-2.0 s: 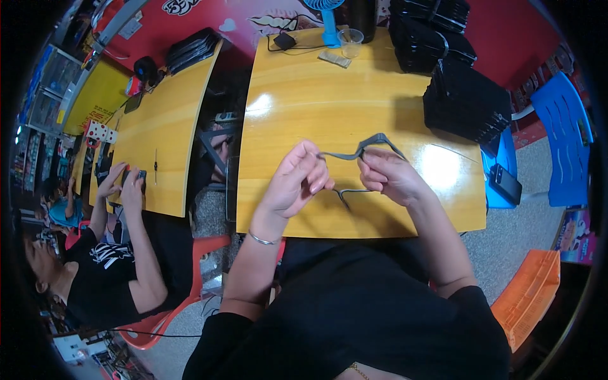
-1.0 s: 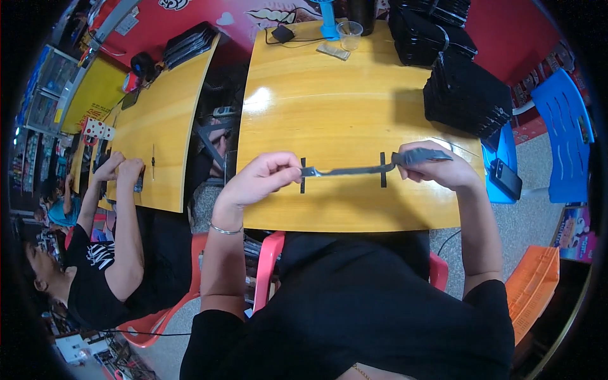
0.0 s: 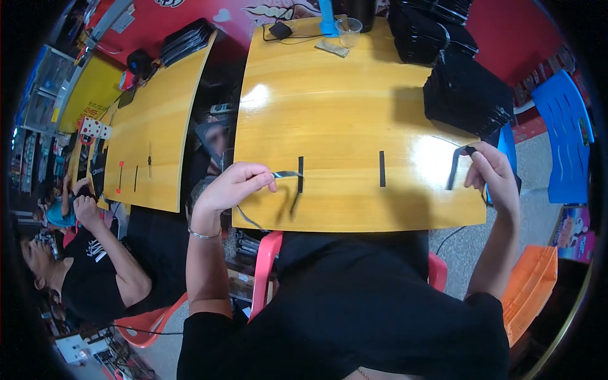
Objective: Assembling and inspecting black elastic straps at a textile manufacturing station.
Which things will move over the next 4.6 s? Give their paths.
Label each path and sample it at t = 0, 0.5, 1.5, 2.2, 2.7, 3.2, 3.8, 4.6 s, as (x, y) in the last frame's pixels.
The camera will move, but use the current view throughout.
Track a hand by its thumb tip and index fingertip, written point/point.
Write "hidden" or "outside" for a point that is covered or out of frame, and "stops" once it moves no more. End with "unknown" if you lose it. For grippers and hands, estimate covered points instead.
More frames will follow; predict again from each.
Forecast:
long black strap: (266, 178) (284, 161) (266, 159) (299, 174) (307, 174) (311, 170) (317, 170) (328, 170)
short black strap piece: (469, 151) (434, 175) (395, 174) (386, 182) (377, 178) (382, 178) (378, 184) (378, 188)
left hand: (274, 175)/(274, 188) (291, 169)/(285, 160) (309, 176)/(305, 166) (335, 182)/(337, 175) (338, 174)/(339, 163) (337, 168)/(346, 153) (335, 168)/(349, 152) unknown
right hand: (476, 151)/(466, 160) (430, 169)/(419, 161) (394, 165)/(386, 162) (385, 178)/(388, 179) (371, 173)/(365, 162) (367, 172)/(370, 168) (366, 166)/(375, 161) (364, 163)/(374, 163)

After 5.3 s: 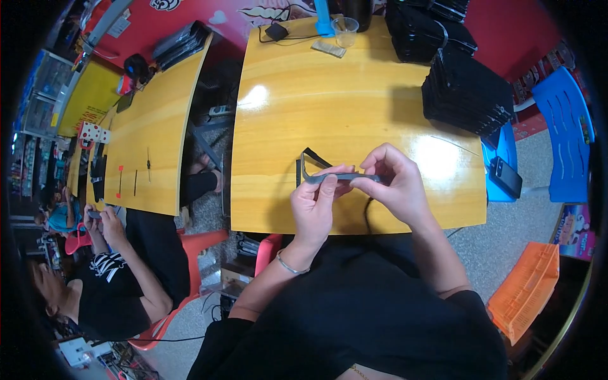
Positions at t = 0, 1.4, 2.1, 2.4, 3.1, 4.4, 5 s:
long black strap: (333, 177) (338, 174) (342, 176) (344, 177) (346, 174) (331, 174) (316, 134)
short black strap piece: (376, 190) (392, 195) (395, 196) (399, 200) (397, 199) hidden hidden
left hand: (334, 173)/(344, 163) (331, 172)/(342, 161) (332, 170)/(344, 164) (331, 170)/(346, 164) (341, 170)/(348, 161) (256, 145)/(277, 141) (195, 134)/(208, 123)
right hand: (361, 175)/(371, 169) (372, 176)/(378, 176) (375, 180)/(384, 181) (377, 178)/(385, 180) (366, 176)/(368, 175) (396, 182)/(391, 181) (437, 135)/(436, 139)

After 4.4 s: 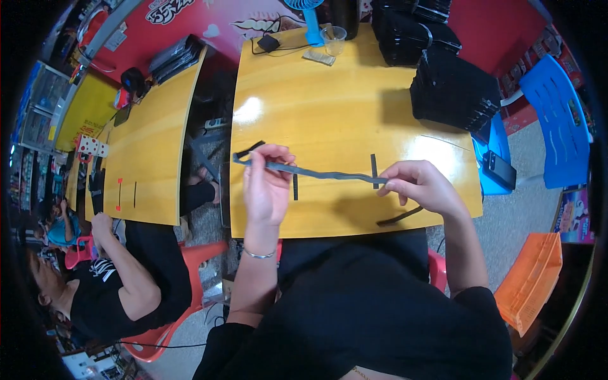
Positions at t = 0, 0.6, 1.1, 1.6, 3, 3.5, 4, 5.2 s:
long black strap: (328, 175) (312, 139) (303, 103) (293, 95) (302, 75) (299, 97) (330, 180) (330, 177)
left hand: (255, 150)/(275, 146) (194, 144)/(206, 133) (220, 135)/(224, 132) (202, 153)/(208, 157) (258, 96)/(247, 79) (247, 119)/(246, 121) (283, 181)/(278, 179) (296, 179)/(277, 180)
right hand: (390, 179)/(385, 180) (427, 133)/(426, 137) (388, 63)/(391, 64) (380, 78)/(375, 72) (368, 87)/(365, 74) (355, 88)/(360, 89) (404, 168)/(404, 168) (382, 169)/(396, 166)

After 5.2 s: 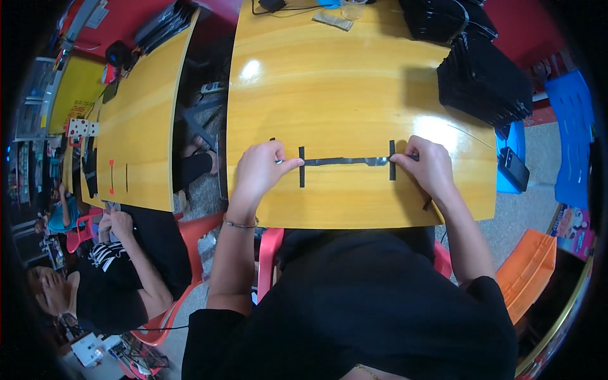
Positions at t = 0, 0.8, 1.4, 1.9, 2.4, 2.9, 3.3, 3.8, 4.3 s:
left hand: (301, 160)/(279, 161) (264, 164)/(250, 167) (251, 165)/(240, 165) (245, 164)/(231, 164) (267, 162)/(256, 164) (273, 161)/(267, 166) (291, 157)/(277, 159) (295, 161)/(268, 165) (296, 160)/(271, 153)
right hand: (398, 156)/(413, 154) (403, 155)/(414, 152) (431, 159)/(441, 155) (452, 162)/(459, 161) (402, 155)/(409, 153) (411, 166)/(420, 165) (430, 153)/(439, 154) (418, 154)/(428, 155) (419, 153)/(424, 143)

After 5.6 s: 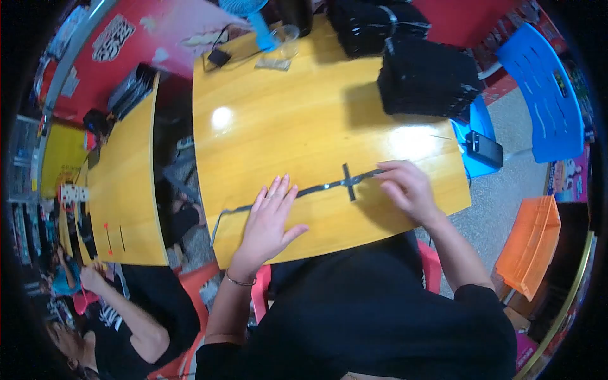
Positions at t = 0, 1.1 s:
long black strap: (313, 189) (345, 183)
left hand: (310, 222)/(297, 181) (395, 45)/(368, 31)
right hand: (395, 180)/(391, 170) (492, 65)/(479, 59)

